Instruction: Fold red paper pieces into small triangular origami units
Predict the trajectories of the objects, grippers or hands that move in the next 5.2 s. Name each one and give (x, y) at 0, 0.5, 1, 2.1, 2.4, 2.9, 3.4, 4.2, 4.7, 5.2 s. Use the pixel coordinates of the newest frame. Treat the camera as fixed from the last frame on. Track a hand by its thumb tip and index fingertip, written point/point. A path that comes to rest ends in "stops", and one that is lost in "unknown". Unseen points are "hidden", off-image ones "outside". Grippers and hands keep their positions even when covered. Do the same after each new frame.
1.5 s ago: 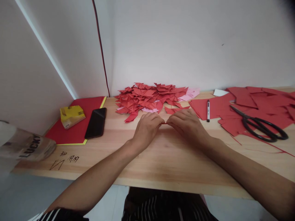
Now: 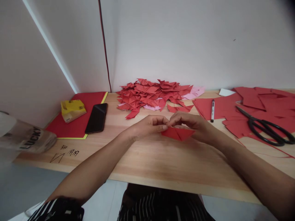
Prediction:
folded red paper piece: (177, 133) (171, 120) (169, 124) (164, 126) stops
left hand: (172, 128)/(170, 129) (171, 130)/(173, 122) (173, 126)/(168, 125) (164, 127)/(165, 129) (163, 126)/(162, 129) (161, 126)/(160, 128) (160, 126)/(159, 128) (159, 126)/(159, 128) (157, 126)/(156, 129) (161, 125)/(157, 127)
right hand: (174, 127)/(170, 127) (173, 119)/(176, 124) (170, 121)/(172, 127) (166, 126)/(168, 130) (168, 124)/(169, 128) (171, 126)/(171, 128) (171, 127)/(169, 126) (169, 125)/(168, 124) stops

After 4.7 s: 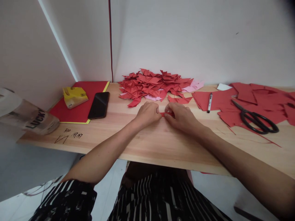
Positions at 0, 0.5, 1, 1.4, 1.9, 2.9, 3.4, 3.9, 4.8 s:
left hand: (157, 114)/(156, 116) (161, 114)/(157, 116) (160, 113)/(157, 116) (160, 113)/(157, 116) (159, 112)/(156, 115) (159, 113)/(157, 116) (161, 113)/(157, 116) (160, 113)/(157, 116) (163, 113)/(166, 114)
right hand: (169, 115)/(167, 113) (169, 115)/(168, 113) (169, 114)/(168, 113) (169, 114)/(168, 113) (168, 114)/(168, 113) (168, 114)/(168, 113) (171, 115)/(167, 112) (172, 115)/(168, 113) (174, 111)/(173, 114)

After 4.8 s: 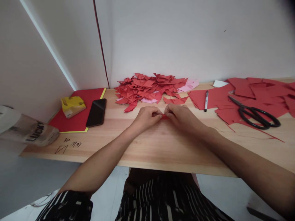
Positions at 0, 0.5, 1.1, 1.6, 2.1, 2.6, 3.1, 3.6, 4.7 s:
folded red paper piece: (164, 117) (163, 119) (162, 119) (164, 110) (165, 115) (165, 115) (167, 116) (164, 111) (159, 105)
left hand: (159, 116)/(163, 117) (159, 117)/(162, 120) (158, 116)/(162, 119) (161, 111)/(162, 113) (163, 114)/(162, 116) (165, 114)/(165, 115) (167, 114)/(165, 117) (164, 112)/(161, 114) (163, 111)/(161, 112)
right hand: (170, 113)/(169, 117) (168, 115)/(167, 119) (167, 115)/(167, 120) (169, 105)/(173, 109) (164, 112)/(167, 114) (164, 110)/(169, 113) (165, 110)/(170, 114) (165, 108)/(171, 114) (167, 115)/(161, 115)

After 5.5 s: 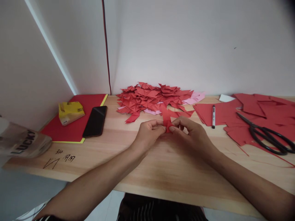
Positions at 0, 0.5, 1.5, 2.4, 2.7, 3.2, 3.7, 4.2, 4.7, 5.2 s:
folded red paper piece: (167, 120) (168, 122) (168, 122) (168, 122) (169, 121) (172, 121) (176, 119) (176, 119) (180, 120) (179, 120)
left hand: (168, 130)/(171, 125) (168, 132)/(172, 129) (167, 131)/(173, 127) (168, 130)/(172, 129) (168, 131)/(172, 130) (168, 132)/(170, 127) (175, 130)/(172, 134) (174, 129)/(171, 134) (169, 124)/(167, 135) (172, 129)/(169, 131)
right hand: (171, 127)/(173, 131) (170, 128)/(174, 133) (172, 127)/(168, 123) (171, 126)/(174, 130) (171, 126)/(173, 129) (169, 129)/(174, 132) (172, 122)/(175, 128) (173, 121)/(176, 129) (171, 124)/(172, 132) (172, 122)/(173, 131)

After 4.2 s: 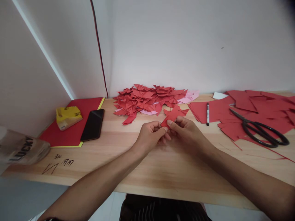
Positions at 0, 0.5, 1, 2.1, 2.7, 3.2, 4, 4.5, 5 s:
folded red paper piece: (171, 118) (174, 120) (173, 120) (169, 130) (168, 135) (168, 136) (174, 138) (170, 136) (171, 138)
left hand: (169, 129)/(167, 133) (164, 123)/(162, 134) (167, 128)/(164, 130) (166, 130)/(162, 133) (163, 128)/(161, 135) (164, 127)/(159, 134) (168, 132)/(162, 140) (165, 129)/(160, 136) (167, 134)/(163, 141)
right hand: (167, 121)/(171, 128) (166, 123)/(168, 131) (166, 122)/(169, 130) (171, 124)/(171, 131) (165, 129)/(173, 138) (166, 129)/(171, 137) (168, 125)/(174, 133) (167, 125)/(174, 134) (167, 126)/(172, 134)

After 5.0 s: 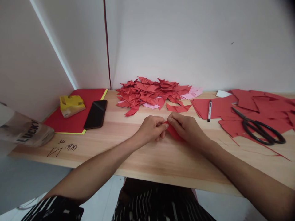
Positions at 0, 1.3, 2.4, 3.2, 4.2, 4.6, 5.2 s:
folded red paper piece: (172, 130) (173, 130) (172, 128) (168, 126) (169, 123) (169, 121) (170, 113)
left hand: (169, 126)/(164, 132) (166, 124)/(166, 129) (164, 124)/(163, 126) (165, 126)/(165, 129) (168, 124)/(164, 130) (164, 119)/(162, 120) (169, 118)/(164, 117)
right hand: (169, 119)/(173, 127) (172, 120)/(172, 125) (169, 119)/(171, 126) (167, 124)/(171, 130) (168, 124)/(173, 132) (171, 117)/(178, 124) (171, 116)/(169, 117)

